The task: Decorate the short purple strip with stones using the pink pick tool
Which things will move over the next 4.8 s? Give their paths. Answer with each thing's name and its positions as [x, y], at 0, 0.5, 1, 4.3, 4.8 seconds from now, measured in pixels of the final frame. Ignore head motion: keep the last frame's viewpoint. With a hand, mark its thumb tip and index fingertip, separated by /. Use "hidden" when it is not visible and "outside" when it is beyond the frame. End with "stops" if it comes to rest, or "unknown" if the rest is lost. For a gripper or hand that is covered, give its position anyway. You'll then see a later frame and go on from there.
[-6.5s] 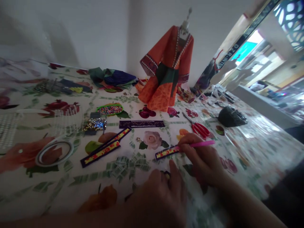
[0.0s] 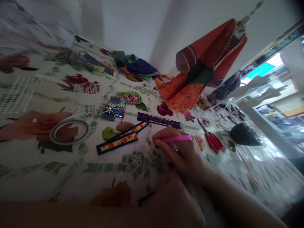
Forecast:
pink pick tool: [174, 139] [180, 136] [206, 123] hidden hidden
right hand: [157, 142]/[154, 144] [162, 139]/[158, 140] [189, 126]/[186, 132] unknown

